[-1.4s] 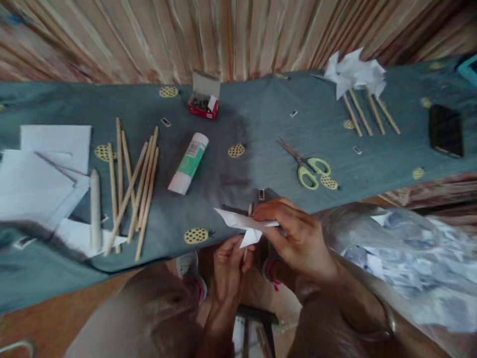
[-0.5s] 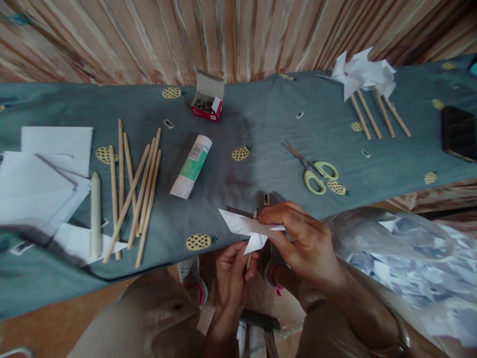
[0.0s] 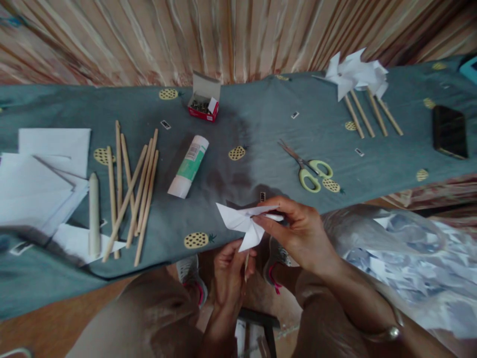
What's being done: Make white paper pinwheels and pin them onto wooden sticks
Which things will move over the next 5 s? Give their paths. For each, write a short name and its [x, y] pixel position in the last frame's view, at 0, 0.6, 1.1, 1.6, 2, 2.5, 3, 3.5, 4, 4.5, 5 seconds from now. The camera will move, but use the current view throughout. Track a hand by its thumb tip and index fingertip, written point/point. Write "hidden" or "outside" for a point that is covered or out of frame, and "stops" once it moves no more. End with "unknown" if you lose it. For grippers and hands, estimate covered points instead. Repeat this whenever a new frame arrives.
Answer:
white paper pinwheel on a wooden stick: [250, 222] [249, 213] [250, 217] [249, 216] [247, 216] [247, 214] [246, 215] [246, 219] [256, 222] [283, 175] [284, 169]
left hand: [250, 246]/[250, 250] [256, 257]/[251, 249] [259, 261]/[254, 255] [262, 257]/[254, 254] [263, 254]/[254, 254] [264, 249]/[258, 253] [261, 258]/[254, 254] [255, 262]/[249, 258] [263, 279]/[254, 268] [291, 231]/[273, 223] [288, 218]/[274, 217]
right hand: [256, 218]/[255, 218] [248, 213]/[249, 206] [244, 217]/[256, 204] [242, 218]/[253, 204] [247, 213]/[253, 204] [241, 215]/[251, 204] [241, 215]/[252, 205] [243, 223]/[250, 208] [260, 180]/[262, 186] [315, 180]/[288, 190] [300, 174]/[284, 179]

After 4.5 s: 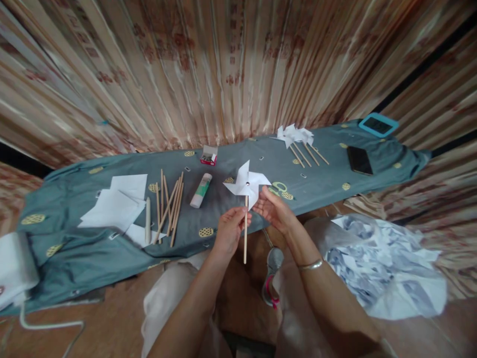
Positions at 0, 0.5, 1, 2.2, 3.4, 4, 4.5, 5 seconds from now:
white paper pinwheel on a wooden stick: [247, 186] [249, 184] [250, 183] [258, 178] [256, 177] [251, 175] stops
right hand: [260, 186]/[254, 195] [254, 184]/[252, 190] [256, 181]/[251, 186] [261, 180]/[260, 182] [270, 176]/[270, 180] [263, 182]/[264, 186] [260, 185]/[260, 190] [254, 187]/[255, 193]

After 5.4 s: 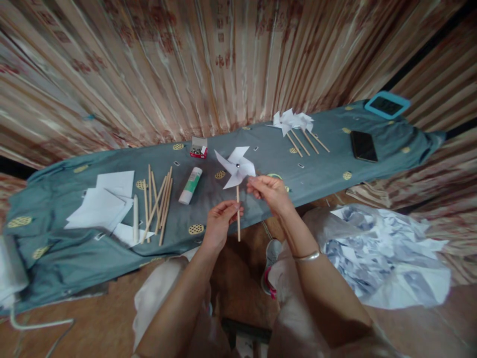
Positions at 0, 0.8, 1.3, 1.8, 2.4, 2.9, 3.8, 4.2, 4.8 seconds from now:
white paper pinwheel on a wooden stick: [237, 168] [249, 172] [246, 170] [243, 170] [243, 170] [246, 172] [247, 172] [246, 172] [243, 170]
right hand: [247, 178]/[248, 188] [259, 164]/[260, 170] [254, 170]/[255, 175] [248, 174]/[250, 177] [245, 178]/[248, 177] [260, 162]/[257, 170] [261, 163]/[257, 170] [259, 167]/[258, 169] [255, 171]/[253, 173]

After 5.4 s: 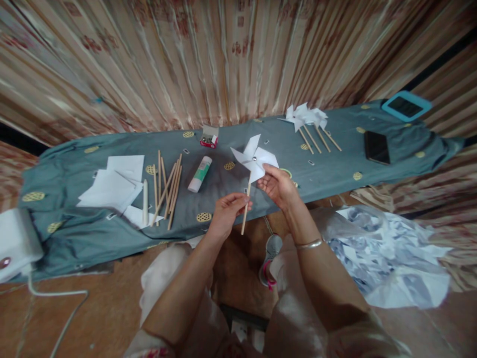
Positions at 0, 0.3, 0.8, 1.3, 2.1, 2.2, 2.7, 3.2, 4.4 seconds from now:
right hand: [261, 164]/[260, 168] [258, 164]/[257, 170] [287, 151]/[283, 161] [277, 154]/[274, 160] [267, 158]/[265, 163] [266, 159]/[263, 165] [262, 161]/[261, 165] [258, 163]/[260, 169] [280, 154]/[281, 158]

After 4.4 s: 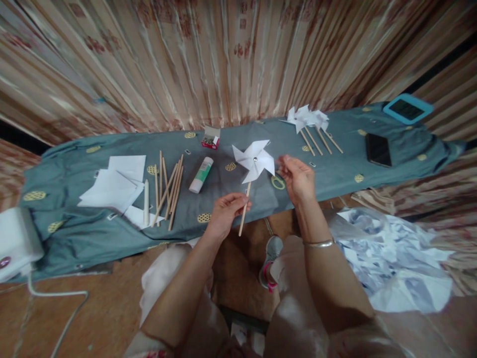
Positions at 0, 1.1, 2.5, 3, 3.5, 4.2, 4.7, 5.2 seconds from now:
white paper pinwheel on a wooden stick: [254, 161] [253, 160] [231, 149] [223, 140] [295, 116] [291, 121] stops
left hand: [251, 199]/[247, 200] [251, 197]/[248, 199] [239, 187]/[236, 189] [234, 182]/[234, 181] [241, 195]/[241, 194] [235, 200]/[236, 200] unknown
right hand: [282, 155]/[283, 160] [270, 156]/[268, 165] [246, 188]/[245, 197] [237, 201]/[242, 204] [298, 149]/[301, 155] [298, 147]/[303, 152] [232, 183]/[233, 171] [231, 183]/[232, 172]

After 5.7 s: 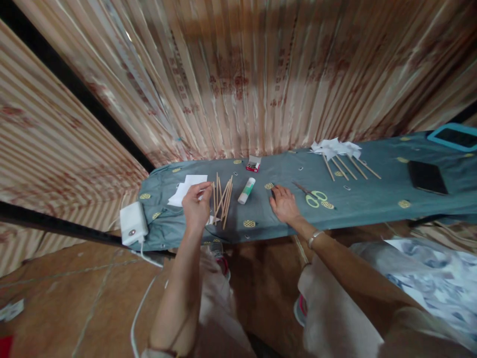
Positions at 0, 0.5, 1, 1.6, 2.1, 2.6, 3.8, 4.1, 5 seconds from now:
white paper square: [181, 195] [190, 195] [187, 194] [191, 195] [210, 186] [271, 208] [264, 203] stops
left hand: [210, 187]/[212, 186] [198, 205]/[192, 196] [191, 196]/[192, 199] [192, 196]/[193, 197] [206, 190]/[205, 188] [270, 220]/[274, 218] [268, 224]/[275, 212] [270, 229]/[272, 212] [268, 230]/[272, 213]
right hand: [271, 198]/[272, 190] [272, 199]/[272, 190] [272, 199]/[272, 190] [272, 199]/[272, 189] [276, 195]/[276, 184] [290, 220]/[281, 212] [271, 202]/[269, 206] [271, 201]/[270, 205] [270, 202]/[269, 200]

